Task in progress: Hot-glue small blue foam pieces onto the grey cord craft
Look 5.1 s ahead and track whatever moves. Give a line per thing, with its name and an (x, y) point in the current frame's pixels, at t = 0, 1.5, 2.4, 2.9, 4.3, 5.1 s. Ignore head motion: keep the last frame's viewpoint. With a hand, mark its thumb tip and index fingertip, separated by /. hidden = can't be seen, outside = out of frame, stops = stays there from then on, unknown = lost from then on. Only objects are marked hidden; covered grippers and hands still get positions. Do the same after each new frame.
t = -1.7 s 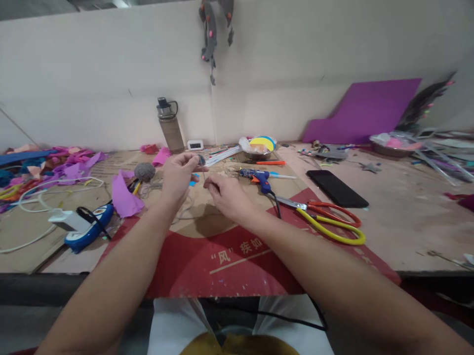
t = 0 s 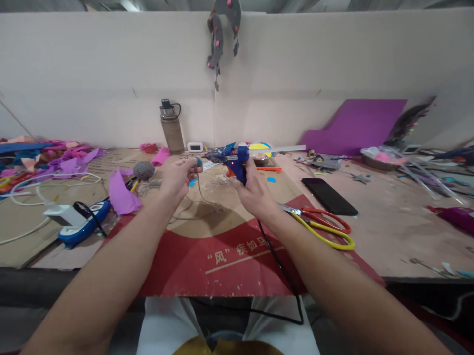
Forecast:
blue hot glue gun: (237, 159) (228, 162) (228, 163) (235, 162) (265, 185) (265, 185)
grey cord craft with blue foam: (199, 163) (202, 164) (199, 163) (196, 163) (210, 163) (211, 163)
left hand: (197, 160)/(197, 161) (200, 161)/(199, 161) (197, 160)/(196, 160) (195, 159)/(194, 161) (208, 162)/(208, 162) (210, 162)/(208, 163)
right hand: (233, 177)/(233, 155) (231, 180)/(228, 163) (232, 181)/(228, 164) (234, 180)/(234, 163) (214, 165)/(215, 173) (214, 164)/(216, 174)

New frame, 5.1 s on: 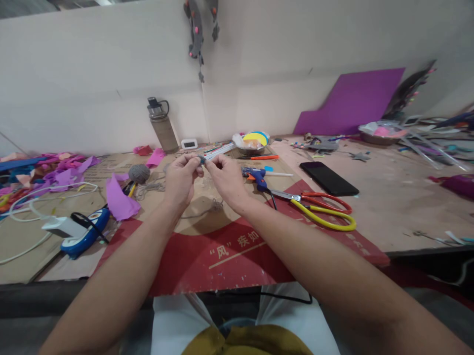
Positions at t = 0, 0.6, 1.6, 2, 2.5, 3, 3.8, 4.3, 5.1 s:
grey cord craft with blue foam: (202, 160) (206, 163) (210, 171) (210, 172) (210, 172) (215, 176) (216, 183) (208, 175) (205, 168)
left hand: (201, 159)/(199, 160) (200, 160)/(201, 161) (210, 169)/(211, 169) (207, 172)/(208, 173) (207, 171)/(207, 173) (209, 166)/(211, 171) (214, 181)/(217, 181) (206, 175)/(207, 176) (204, 165)/(202, 166)
right hand: (206, 160)/(209, 170) (211, 162)/(213, 168) (215, 169)/(217, 172) (213, 170)/(215, 175) (213, 169)/(214, 173) (221, 172)/(222, 175) (219, 178)/(219, 182) (216, 171)/(215, 172) (211, 173)/(212, 177)

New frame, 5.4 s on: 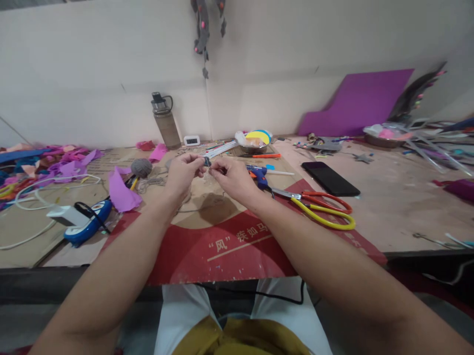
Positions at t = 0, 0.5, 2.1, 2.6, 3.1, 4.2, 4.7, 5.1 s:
scissors with red and yellow handles: (308, 203) (308, 203) (314, 208) (303, 181) (248, 182) stops
right hand: (212, 170)/(212, 176) (211, 173)/(207, 179) (328, 214)/(312, 198) (290, 180)/(277, 171) (237, 186)/(238, 192) stops

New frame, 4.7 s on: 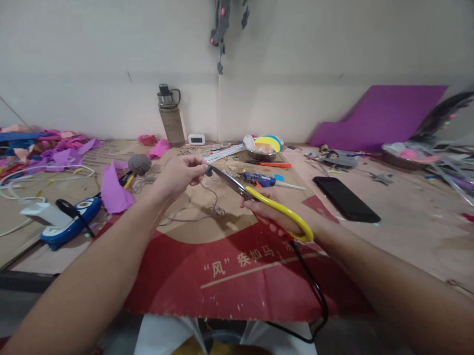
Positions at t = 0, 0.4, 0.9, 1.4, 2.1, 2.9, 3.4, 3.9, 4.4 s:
scissors with red and yellow handles: (260, 200) (259, 199) (261, 202) (261, 202) (259, 202) (304, 217) (335, 227) stops
grey cord craft with blue foam: (208, 172) (207, 170) (208, 171) (208, 173) (207, 170) (200, 156) (212, 164) stops
left hand: (210, 167)/(208, 170) (208, 166)/(206, 169) (210, 167)/(207, 169) (211, 169)/(208, 171) (209, 167)/(206, 169) (199, 153)/(197, 157) (208, 164)/(211, 165) (209, 161)/(209, 160) (211, 159)/(210, 163)

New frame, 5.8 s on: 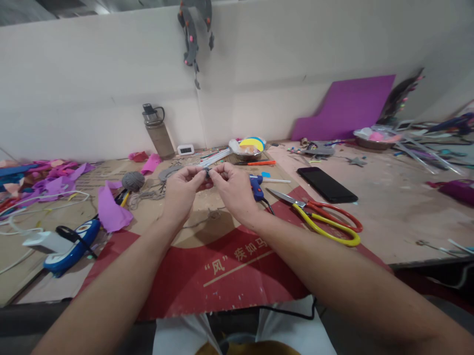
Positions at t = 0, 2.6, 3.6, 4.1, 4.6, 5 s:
blue hot glue gun: (256, 183) (222, 160) (219, 167) (219, 167) (232, 161) (247, 168)
grey cord craft with blue foam: (207, 173) (188, 172) (192, 172) (192, 172) (188, 170) (190, 169)
left hand: (209, 171)/(207, 171) (184, 171)/(183, 172) (190, 170)/(189, 170) (190, 170)/(189, 171) (184, 169)/(184, 171) (187, 167)/(187, 167)
right hand: (211, 171)/(210, 177) (222, 180)/(221, 171) (222, 183)/(219, 170) (222, 183)/(219, 173) (231, 178)/(230, 173) (248, 175)/(253, 179)

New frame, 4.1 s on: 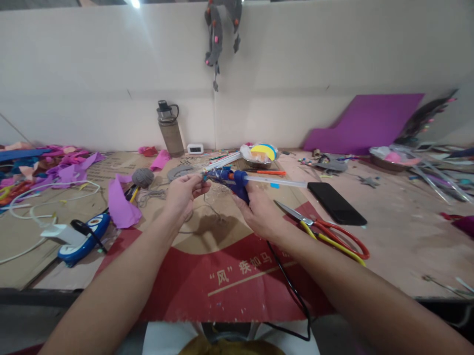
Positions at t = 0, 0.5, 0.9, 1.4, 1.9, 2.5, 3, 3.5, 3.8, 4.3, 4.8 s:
blue hot glue gun: (235, 179) (248, 173) (258, 178) (264, 189) stops
grey cord craft with blue foam: (204, 177) (201, 175) (203, 174) (204, 173) (203, 173) (204, 173) (205, 174) (214, 176) (214, 181) (214, 186) (209, 182)
left hand: (203, 175)/(202, 177) (197, 174)/(197, 175) (201, 173)/(200, 172) (200, 174)/(200, 173) (200, 171)/(199, 173) (201, 172)/(199, 173) (204, 173)/(201, 174) (211, 175)/(212, 171) (213, 180)/(213, 180) (212, 185)/(215, 182) (207, 182)/(207, 183)
right hand: (235, 194)/(231, 182) (244, 189)/(242, 183) (259, 185)/(262, 188) (204, 181)/(213, 172) (207, 174)/(209, 182) (209, 175)/(212, 179) (209, 173)/(213, 176) (219, 174)/(220, 177) (217, 179)/(218, 181) (218, 184)/(218, 186) (215, 185)/(214, 178)

